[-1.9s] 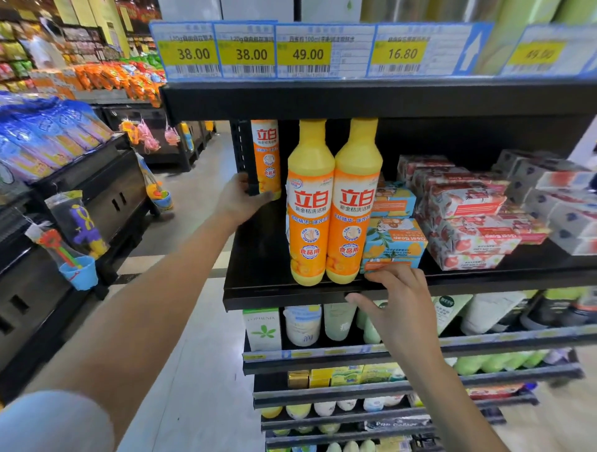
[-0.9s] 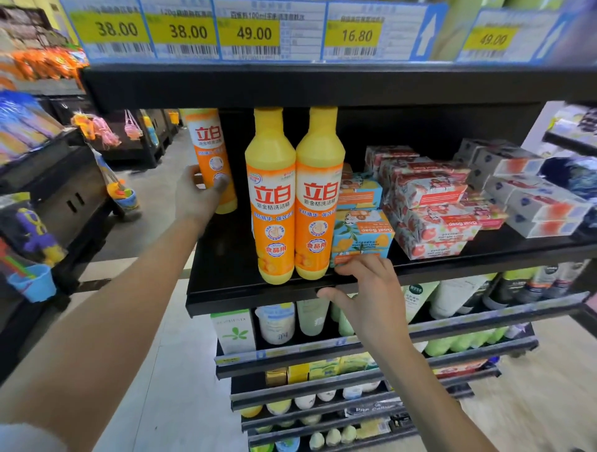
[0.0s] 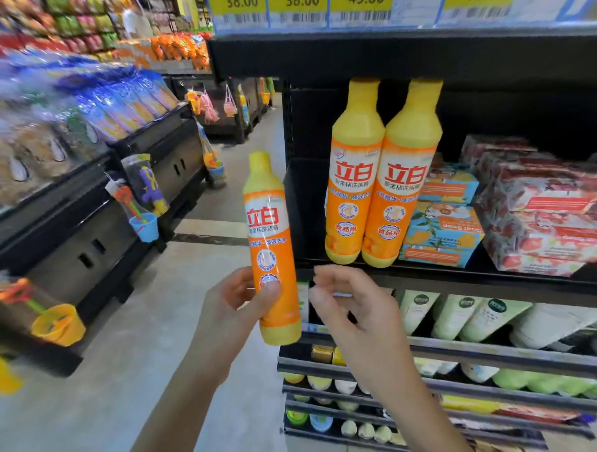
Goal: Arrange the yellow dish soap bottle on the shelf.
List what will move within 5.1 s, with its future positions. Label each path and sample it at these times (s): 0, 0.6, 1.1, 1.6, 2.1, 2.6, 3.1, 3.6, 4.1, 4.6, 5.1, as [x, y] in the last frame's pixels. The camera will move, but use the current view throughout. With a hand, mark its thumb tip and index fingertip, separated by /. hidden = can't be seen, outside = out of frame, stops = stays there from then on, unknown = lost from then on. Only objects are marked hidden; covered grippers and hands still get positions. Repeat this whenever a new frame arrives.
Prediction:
yellow dish soap bottle with orange label: [271, 250] [257, 263] [237, 266] [222, 261] [222, 250] [226, 252] [234, 250] [232, 246] [237, 239] [226, 251] [230, 254]
left hand: [280, 282]/[270, 263] [271, 292]/[263, 273] [259, 299]/[249, 258] [232, 289]/[243, 255] [249, 286]/[233, 242] [237, 282]/[244, 244] [254, 288]/[243, 244] [258, 288]/[246, 237] [255, 278]/[237, 230] [232, 279]/[241, 240] [253, 284]/[243, 247]
right hand: [313, 291]/[312, 275] [267, 266]/[267, 250] [239, 260]/[259, 243] [235, 266]/[250, 244] [234, 254]/[255, 230] [238, 258]/[251, 239] [239, 257]/[263, 230] [245, 257]/[267, 227] [256, 250]/[268, 220] [247, 252]/[266, 224] [240, 256]/[262, 224]

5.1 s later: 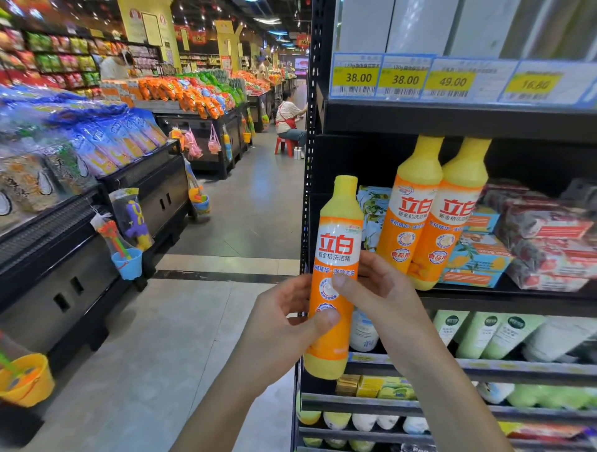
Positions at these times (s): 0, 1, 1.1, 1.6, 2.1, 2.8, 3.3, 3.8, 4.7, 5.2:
yellow dish soap bottle with orange label: [335, 278] [328, 232] [328, 224] [332, 202] [342, 193] [345, 192] [339, 169] stops
yellow dish soap bottle with orange label: [410, 211] [410, 211] [410, 211] [410, 211] [410, 211] [410, 211] [410, 211] [410, 211] [419, 210] [426, 211]
yellow dish soap bottle with orange label: [451, 214] [451, 214] [451, 214] [451, 214] [451, 214] [451, 214] [451, 214] [451, 214] [455, 215] [476, 245]
left hand: [338, 307]/[323, 273] [336, 264]/[318, 240] [337, 255]/[319, 234] [344, 231]/[323, 209] [350, 222]/[330, 197] [344, 245]/[326, 219] [341, 210]/[325, 193] [333, 221]/[322, 206] [412, 244]/[384, 206] [412, 245]/[396, 208]
right hand: [339, 279]/[339, 251] [362, 313]/[370, 291] [363, 311]/[373, 291] [368, 306]/[374, 295] [373, 304]/[382, 295] [370, 302]/[381, 294] [369, 302]/[381, 295] [370, 303]/[380, 296] [442, 231]/[452, 207] [475, 253]/[463, 231]

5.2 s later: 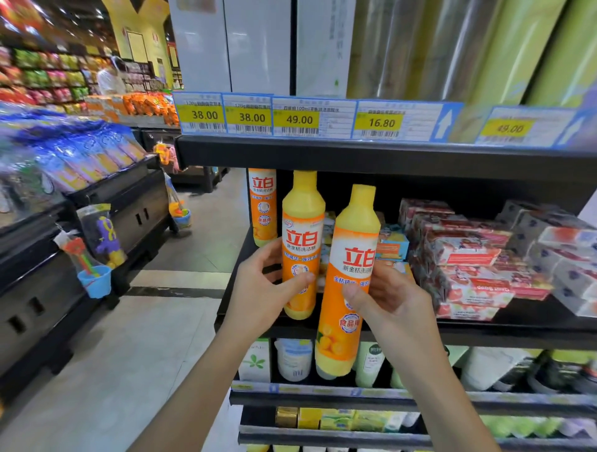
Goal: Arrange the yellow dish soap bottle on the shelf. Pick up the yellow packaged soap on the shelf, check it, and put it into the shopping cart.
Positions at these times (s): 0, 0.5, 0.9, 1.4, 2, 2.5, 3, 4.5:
yellow dish soap bottle with orange label: [302, 245] [261, 232] [266, 215] [267, 213] [264, 209] stops
yellow dish soap bottle with orange label: [349, 281] [328, 287] [316, 289] [299, 283] [265, 239] [263, 237] [257, 227] [257, 225]
left hand: [311, 276]/[294, 238] [268, 260]/[252, 227] [270, 229]/[255, 205] [269, 231]/[249, 206] [248, 331]/[240, 287] stops
right hand: [348, 290]/[350, 264] [325, 296]/[329, 271] [311, 298]/[320, 273] [295, 290]/[304, 266] [256, 251]/[272, 226] [257, 255]/[280, 215] [248, 243]/[270, 212] [299, 284]/[307, 239]

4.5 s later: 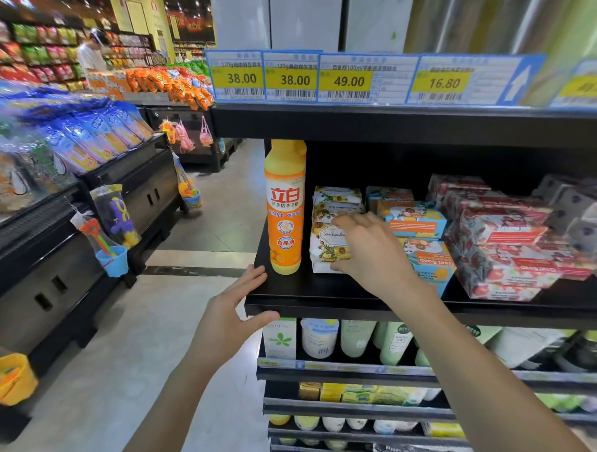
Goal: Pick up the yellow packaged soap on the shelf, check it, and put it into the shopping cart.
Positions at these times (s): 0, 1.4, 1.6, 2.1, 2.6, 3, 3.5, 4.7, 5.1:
white and yellow floral soap bar: [338, 241] [470, 262] [474, 260] [473, 273] [477, 282] [471, 280] [457, 281] stops
left hand: [278, 312]/[267, 267] [381, 266]/[368, 240] [385, 265]/[368, 232] [399, 265]/[383, 249] [412, 282]/[380, 237] [412, 276]/[379, 235] [403, 272]/[392, 250] [411, 270]/[409, 260] [423, 283]/[392, 242]
right hand: [329, 264]/[336, 218] [439, 267]/[435, 226] [439, 263]/[429, 235] [430, 285]/[440, 242] [443, 277]/[421, 250] [435, 289]/[434, 247] [447, 288]/[446, 235] [436, 293]/[441, 251] [451, 286]/[435, 243]

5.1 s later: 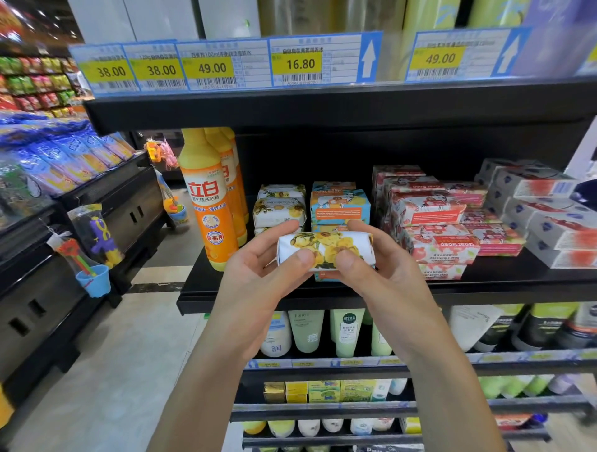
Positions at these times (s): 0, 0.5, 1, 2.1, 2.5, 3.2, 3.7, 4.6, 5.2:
white and yellow floral soap bar: [326, 252] [328, 251] [324, 257] [344, 223] stops
white and yellow floral soap bar: [265, 237] [265, 237] [265, 237] [265, 237] [265, 237] [263, 247] [257, 253] [271, 277] [294, 281]
left hand: [310, 259]/[299, 226] [311, 260]/[298, 222] [306, 259]/[301, 240] [280, 303]/[275, 283] [277, 303]/[264, 284] [250, 305]/[242, 282] [252, 305]/[240, 281] [258, 278]/[263, 264] [277, 282]/[276, 265]
right hand: [335, 260]/[342, 225] [336, 275]/[346, 227] [329, 288]/[343, 222] [341, 242]/[341, 208] [289, 247]/[290, 213] [268, 263]/[274, 230] [259, 271]/[271, 236] [268, 314]/[268, 253] [319, 282]/[314, 262]

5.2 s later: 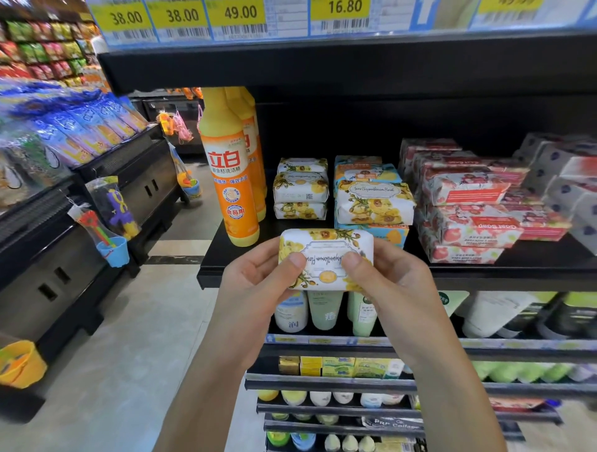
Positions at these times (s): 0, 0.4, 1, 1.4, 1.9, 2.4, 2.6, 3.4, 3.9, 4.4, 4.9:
white and yellow floral soap bar: [326, 260] [344, 261] [351, 258] [357, 256] [355, 258] [354, 257] [356, 255] [356, 254] [361, 258] [356, 265] [355, 265]
left hand: [301, 260]/[299, 242] [324, 252]/[330, 252] [332, 262]/[323, 233] [335, 261]/[323, 225] [332, 259]/[338, 245] [339, 264]/[332, 239] [337, 253]/[335, 241] [337, 259]/[332, 240] [329, 245]/[332, 233] [330, 257]/[341, 249] [331, 262]/[335, 243]
right hand: [348, 262]/[340, 241] [365, 279]/[366, 238] [372, 262]/[363, 235] [373, 264]/[369, 231] [364, 286]/[375, 223] [374, 258]/[364, 236] [374, 261]/[368, 237] [373, 258]/[367, 236] [371, 276]/[376, 235] [367, 302]/[377, 239] [344, 298]/[350, 227]

